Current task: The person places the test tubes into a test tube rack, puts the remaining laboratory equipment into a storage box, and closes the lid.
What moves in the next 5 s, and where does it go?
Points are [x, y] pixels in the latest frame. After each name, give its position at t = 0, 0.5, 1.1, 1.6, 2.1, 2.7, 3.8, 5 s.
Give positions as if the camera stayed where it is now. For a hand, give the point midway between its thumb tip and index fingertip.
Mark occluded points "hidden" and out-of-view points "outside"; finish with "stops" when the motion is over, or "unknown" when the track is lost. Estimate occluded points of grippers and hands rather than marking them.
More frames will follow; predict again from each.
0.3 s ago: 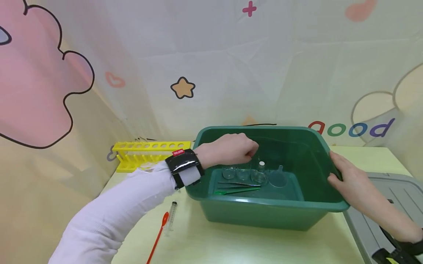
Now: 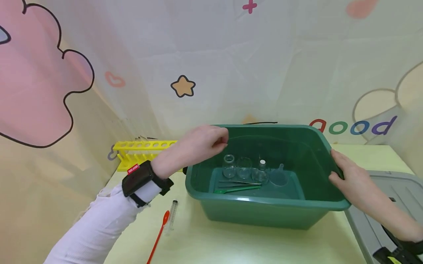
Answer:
red plastic spoon: [159, 235] [159, 235] [159, 235] [157, 237] [155, 222] [148, 184] [209, 144] [251, 174]
left hand: [226, 146] [181, 166] [166, 212] [164, 223] [157, 220] [151, 187] [206, 147] [255, 167]

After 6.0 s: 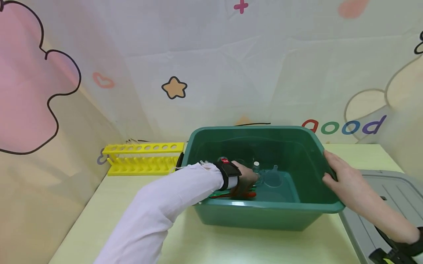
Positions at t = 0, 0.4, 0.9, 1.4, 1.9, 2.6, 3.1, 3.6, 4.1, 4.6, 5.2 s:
clear plastic syringe: [164, 223] [164, 223] [164, 223] [164, 223] [164, 223] [164, 223] [164, 223] [164, 222] [163, 218] [155, 210] [143, 179]
left hand: [240, 190] [235, 191] [237, 186] [257, 172] [240, 155] [170, 178] [167, 205] [169, 214] [170, 215] [161, 208] [151, 177]

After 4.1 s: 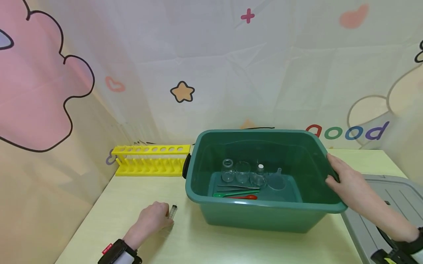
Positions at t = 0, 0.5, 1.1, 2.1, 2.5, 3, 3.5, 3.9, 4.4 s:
clear plastic syringe: [170, 217] [163, 209] [153, 177] [230, 157] [238, 172] [242, 176] [244, 189] hidden hidden
left hand: [175, 214] [167, 207] [159, 176] [229, 157] [239, 168] [242, 168] [245, 188] [242, 192] [236, 188]

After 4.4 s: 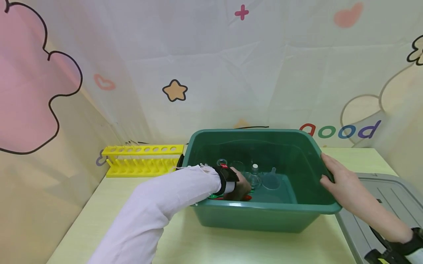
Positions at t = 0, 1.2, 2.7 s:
left hand: [231, 189] [244, 184] [191, 161]

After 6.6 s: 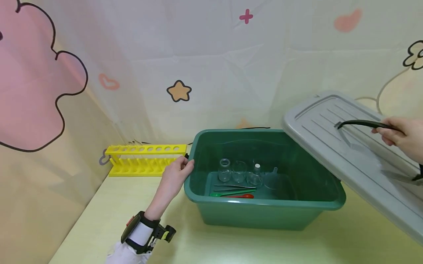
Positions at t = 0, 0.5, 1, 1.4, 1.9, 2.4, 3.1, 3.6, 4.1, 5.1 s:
gray box lid with black handle: [370, 159] [308, 159] [275, 159] [262, 162] [257, 164] stops
left hand: [197, 163] [196, 161] [191, 160] [189, 162] [189, 164] [188, 164] [189, 164] [187, 163] [193, 157] [199, 154]
right hand: [364, 129] [303, 133] [266, 141] [254, 146] [248, 151] [247, 160] [253, 174] [293, 141] unknown

